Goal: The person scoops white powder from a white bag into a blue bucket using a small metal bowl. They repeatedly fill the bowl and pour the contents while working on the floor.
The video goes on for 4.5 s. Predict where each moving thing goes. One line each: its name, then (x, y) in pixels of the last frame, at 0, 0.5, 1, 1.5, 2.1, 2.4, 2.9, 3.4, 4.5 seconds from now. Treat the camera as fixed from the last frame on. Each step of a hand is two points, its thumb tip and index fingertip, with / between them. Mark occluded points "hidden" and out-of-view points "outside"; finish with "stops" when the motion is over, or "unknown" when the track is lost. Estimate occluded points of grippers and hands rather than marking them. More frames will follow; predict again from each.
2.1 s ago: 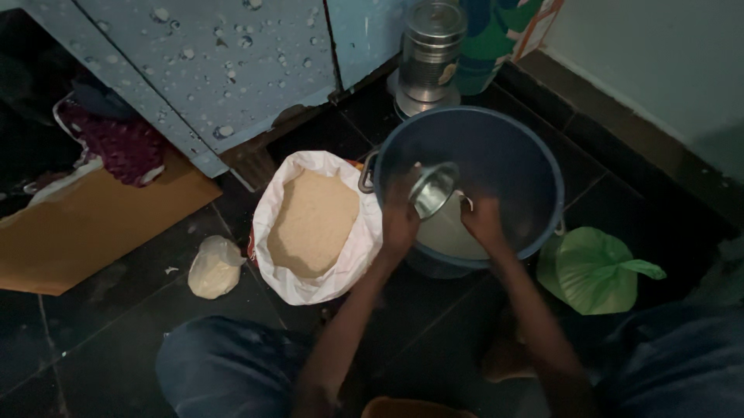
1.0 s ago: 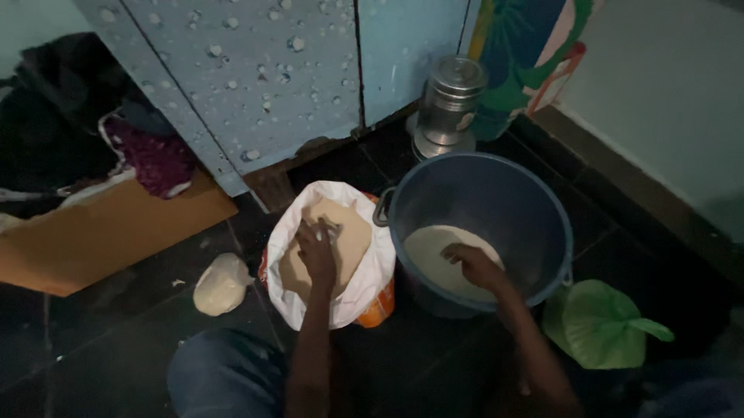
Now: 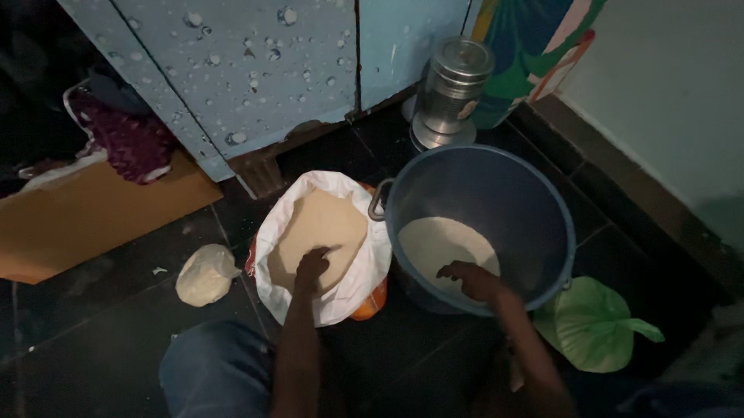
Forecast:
small steel bowl: (324, 259) (333, 262) (327, 263) (317, 255) (312, 246) (312, 248) (319, 242) (322, 229) (428, 213)
left hand: (323, 260)/(329, 245) (319, 267)/(318, 255) (313, 269)/(314, 252) (299, 262)/(306, 250) (292, 256)/(293, 238) (292, 256)/(300, 239) (297, 252)/(299, 230) (302, 238)/(306, 220) (406, 220)/(404, 204)
right hand: (470, 285)/(436, 278) (471, 282)/(440, 274) (459, 281)/(442, 274) (457, 284)/(439, 276) (459, 287)/(444, 278) (459, 285)/(444, 278) (459, 287)/(445, 282) (456, 287)/(443, 283) (475, 266)/(464, 259)

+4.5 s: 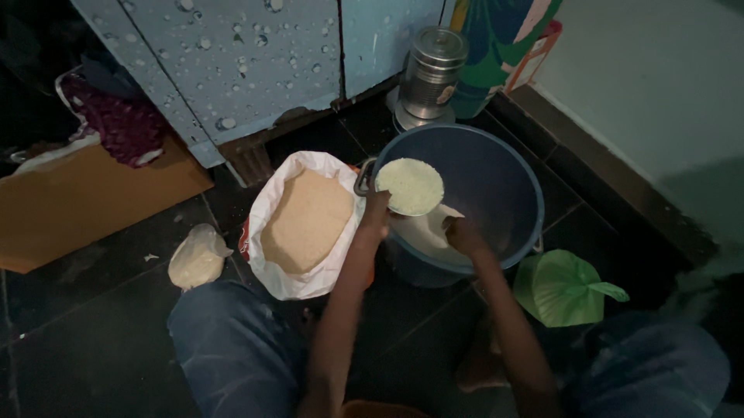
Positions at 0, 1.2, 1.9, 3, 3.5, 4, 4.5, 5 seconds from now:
small steel bowl: (409, 187) (417, 196) (419, 196) (419, 197) (419, 199) stops
left hand: (388, 193)/(386, 180) (402, 204)/(396, 179) (403, 204)/(400, 172) (404, 206)/(404, 179) stops
right hand: (453, 235)/(443, 229) (461, 192)/(452, 197) (458, 192)/(451, 197) (463, 194)/(452, 200) (470, 191)/(461, 205) (463, 192)/(452, 202) stops

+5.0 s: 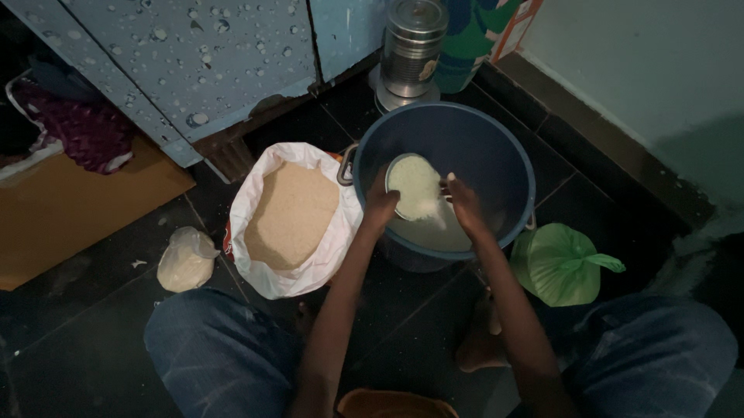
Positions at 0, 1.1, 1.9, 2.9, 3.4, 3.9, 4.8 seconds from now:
small steel bowl: (413, 186) (413, 186) (416, 183) (418, 184) (419, 186) (419, 184) (396, 171)
left hand: (394, 195)/(395, 162) (395, 196)/(396, 162) (396, 198)/(401, 161) (399, 201)/(406, 160) (399, 201)/(408, 160) (400, 199)/(409, 160) (376, 177)/(363, 155)
right hand: (451, 175)/(441, 182) (456, 172)/(442, 183) (470, 170)/(445, 180) (468, 171)/(450, 180) (466, 172)/(448, 180) (466, 172)/(452, 180) (478, 167)/(447, 171)

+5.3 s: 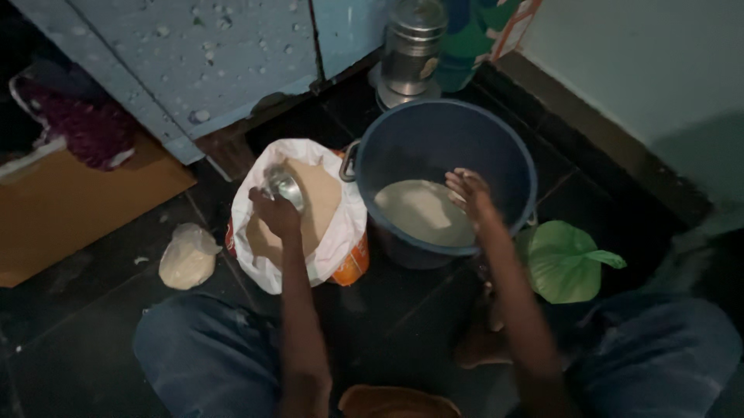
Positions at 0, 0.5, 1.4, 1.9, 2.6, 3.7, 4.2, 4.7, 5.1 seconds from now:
small steel bowl: (282, 189) (306, 231) (299, 229) (298, 210) (297, 166) (395, 168) (401, 171) (408, 176) (411, 176)
left hand: (274, 191)/(255, 187) (311, 234)/(297, 220) (293, 239)/(280, 218) (292, 228)/(276, 207) (296, 181)/(272, 166) (392, 184)/(372, 157) (395, 182)/(375, 152) (394, 188)/(387, 154) (397, 189)/(391, 158)

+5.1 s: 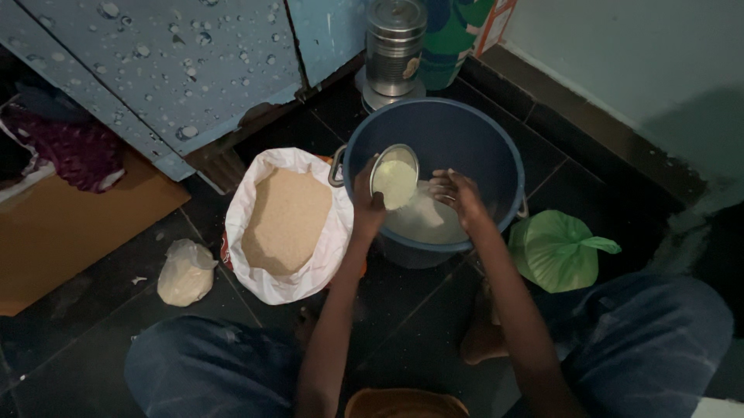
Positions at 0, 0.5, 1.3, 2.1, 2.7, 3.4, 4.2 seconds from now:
small steel bowl: (394, 175) (394, 177) (385, 174) (386, 178) (397, 184) (407, 186) (372, 174)
left hand: (381, 189)/(374, 158) (380, 187)/(374, 159) (365, 193)/(360, 159) (368, 187)/(364, 162) (379, 191)/(377, 168) (387, 198)/(390, 167) (354, 195)/(341, 162)
right hand: (450, 172)/(436, 176) (450, 172)/(436, 177) (522, 154)/(494, 152) (507, 176)/(504, 146) (506, 181)/(521, 140) (422, 202)/(432, 167) (479, 165)/(453, 156)

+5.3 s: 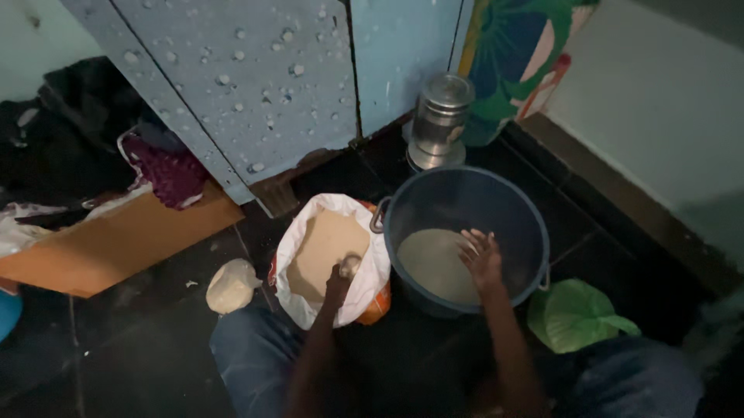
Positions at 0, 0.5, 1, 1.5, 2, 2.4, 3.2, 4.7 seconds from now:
small steel bowl: (349, 268) (343, 256) (338, 244) (383, 235) (412, 245) (410, 247) (417, 251) (429, 260)
left hand: (347, 267)/(342, 258) (324, 247)/(327, 242) (320, 233)/(324, 229) (364, 230)/(365, 225) (406, 256)/(397, 225) (401, 258)/(402, 228) (404, 263)/(398, 228) (411, 279)/(415, 245)
right hand: (492, 235)/(472, 231) (496, 241)/(476, 237) (493, 241)/(473, 240) (482, 252)/(466, 258) (478, 255)/(460, 257) (468, 256)/(453, 260) (446, 279)/(446, 267) (456, 268)/(444, 279)

